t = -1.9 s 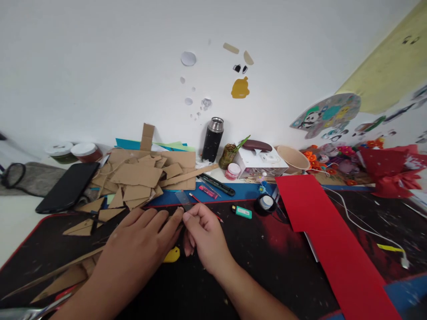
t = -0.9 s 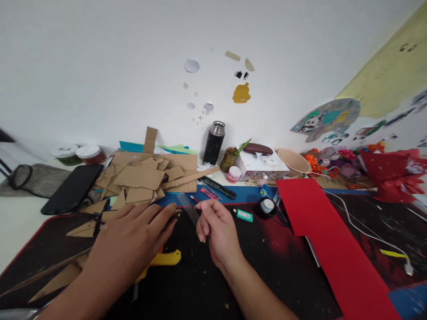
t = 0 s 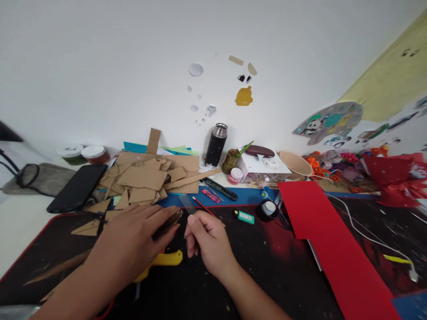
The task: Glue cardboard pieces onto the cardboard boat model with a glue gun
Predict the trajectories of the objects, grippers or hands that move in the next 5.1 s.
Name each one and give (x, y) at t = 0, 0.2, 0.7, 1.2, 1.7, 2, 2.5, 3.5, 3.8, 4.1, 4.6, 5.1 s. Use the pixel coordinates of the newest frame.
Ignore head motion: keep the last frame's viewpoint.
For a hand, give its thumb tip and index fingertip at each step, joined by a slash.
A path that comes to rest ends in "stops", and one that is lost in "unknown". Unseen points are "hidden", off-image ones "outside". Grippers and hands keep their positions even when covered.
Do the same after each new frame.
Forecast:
cardboard boat model: (107, 249) (105, 250) (106, 249) (121, 259) (129, 275) (132, 274) (133, 273) (130, 269) (133, 268) (134, 267) (122, 248) (105, 250)
left hand: (173, 222)/(177, 213) (173, 220)/(178, 213) (173, 220)/(176, 214) (180, 234)/(186, 235) (183, 241)/(190, 242) (188, 243)/(196, 244) (188, 241)/(196, 242) (189, 233)/(191, 233) (190, 229)/(190, 229) (189, 231)/(192, 229) (180, 222)/(182, 216) (174, 221)/(175, 213)
right hand: (190, 213)/(188, 235) (187, 215)/(182, 233) (182, 218)/(183, 220) (185, 220)/(183, 221) (186, 224)/(185, 231) (189, 222)/(189, 231) (189, 219)/(191, 230) (207, 204)/(207, 217) (211, 201)/(209, 220) (202, 209)/(206, 235) (187, 213)/(185, 229) (191, 211)/(193, 231)

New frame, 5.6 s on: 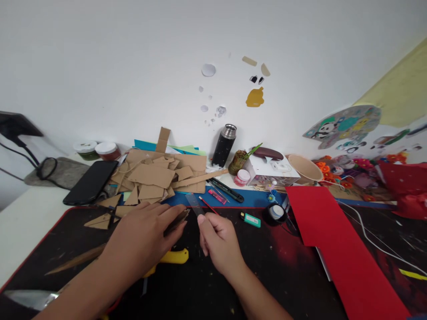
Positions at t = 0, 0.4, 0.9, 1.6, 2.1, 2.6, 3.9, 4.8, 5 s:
cardboard boat model: (117, 244) (116, 244) (113, 243) (114, 243) (114, 241) (139, 228) (181, 244) (192, 261) (190, 261)
left hand: (183, 221)/(183, 212) (179, 219)/(182, 211) (178, 217)/(180, 211) (178, 218)/(181, 213) (177, 216)/(181, 209) (180, 209)/(178, 195) (182, 202)/(179, 201) (163, 194)/(177, 197) (161, 195)/(173, 199)
right hand: (197, 212)/(205, 240) (185, 223)/(185, 238) (183, 226)/(186, 237) (184, 222)/(184, 237) (181, 226)/(178, 234) (184, 228)/(181, 212) (180, 234)/(171, 225) (201, 217)/(159, 256) (199, 217)/(159, 260)

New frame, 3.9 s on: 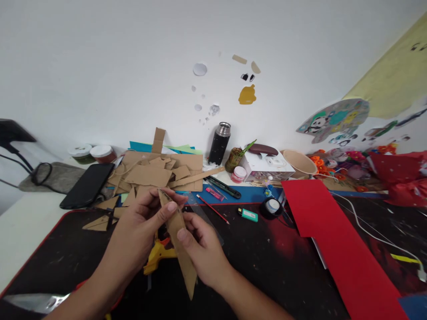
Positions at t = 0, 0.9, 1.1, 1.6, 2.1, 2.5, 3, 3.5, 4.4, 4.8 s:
cardboard boat model: (179, 240) (190, 255) (188, 255) (188, 256) (188, 256) (188, 258) (186, 262) (185, 262) (180, 262) (178, 261)
left hand: (178, 199)/(176, 199) (159, 192)/(174, 195) (157, 192)/(170, 196) (160, 193)/(166, 197) (160, 195)/(165, 197) (158, 195)/(162, 201) (156, 197)/(157, 204) (155, 197)/(155, 205) (155, 195)/(157, 201) (156, 193)/(156, 200)
right hand: (178, 230)/(170, 223) (199, 213)/(158, 253) (196, 214)/(159, 257) (197, 213)/(156, 258) (198, 212)/(156, 259) (198, 214)/(153, 262) (197, 216)/(150, 265) (197, 217)/(149, 267) (192, 220)/(146, 261) (189, 220)/(147, 260)

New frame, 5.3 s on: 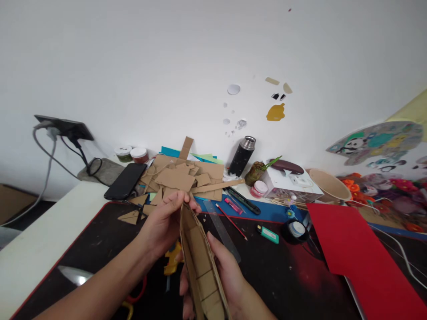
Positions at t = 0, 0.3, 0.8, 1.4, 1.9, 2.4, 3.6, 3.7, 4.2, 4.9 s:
cardboard boat model: (201, 267) (201, 267) (206, 262) (204, 261) stops
left hand: (189, 195)/(186, 203) (186, 188)/(190, 189) (189, 197)/(196, 198) (193, 196)/(194, 200) (190, 193)/(196, 197) (199, 202)/(205, 202) (203, 202)/(208, 197) (202, 202)/(208, 195) (197, 195)/(207, 193) (195, 195)/(195, 198)
right hand: (209, 227)/(168, 261) (210, 227)/(167, 261) (213, 222)/(171, 254) (213, 222)/(175, 250) (213, 222)/(175, 249) (213, 221)/(180, 247) unknown

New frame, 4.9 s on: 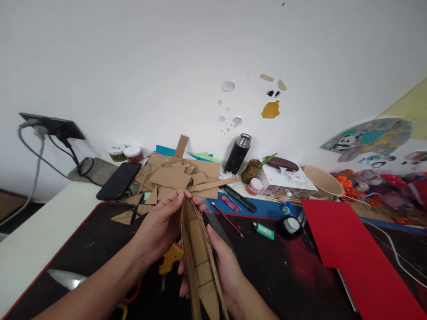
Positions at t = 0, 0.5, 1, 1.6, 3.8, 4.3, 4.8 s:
cardboard boat model: (200, 257) (200, 258) (199, 259) (200, 260) (196, 201) (193, 200) (193, 194)
left hand: (189, 194)/(189, 197) (188, 196)/(187, 197) (187, 194)/(186, 197) (189, 191)/(194, 191) (195, 218)/(190, 193) (188, 217)/(186, 189) (185, 218)/(185, 192)
right hand: (208, 220)/(174, 249) (207, 221)/(175, 249) (206, 220)/(172, 249) (205, 219)/(174, 243) (245, 198)/(235, 202) (241, 206)/(241, 228) (211, 220)/(201, 221)

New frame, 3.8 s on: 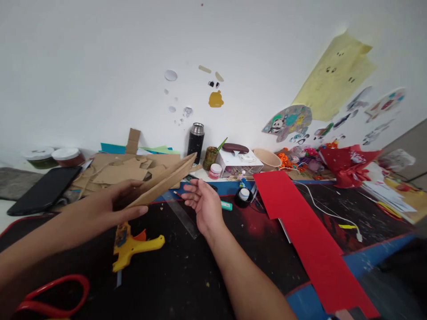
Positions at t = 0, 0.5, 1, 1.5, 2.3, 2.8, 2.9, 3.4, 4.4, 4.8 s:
cardboard boat model: (150, 189) (146, 188) (144, 182) (131, 174) (147, 184) (146, 187) (148, 187) (153, 190) (152, 196) (153, 198)
left hand: (148, 203)/(144, 184) (139, 204)/(138, 181) (134, 203)/(136, 183) (120, 190)/(126, 202) (140, 203)/(140, 180) (137, 203)/(137, 179) (136, 204)/(137, 181) (139, 207)/(141, 183) (139, 210)/(143, 188) (141, 211)/(145, 190)
right hand: (199, 176)/(191, 183) (193, 182)/(196, 203) (163, 199)/(156, 206) (168, 194)/(163, 214) (159, 205)/(153, 204) (149, 214)/(157, 216) (149, 215)/(155, 218) (155, 208)/(166, 215) (153, 209)/(161, 226) (154, 215)/(148, 228)

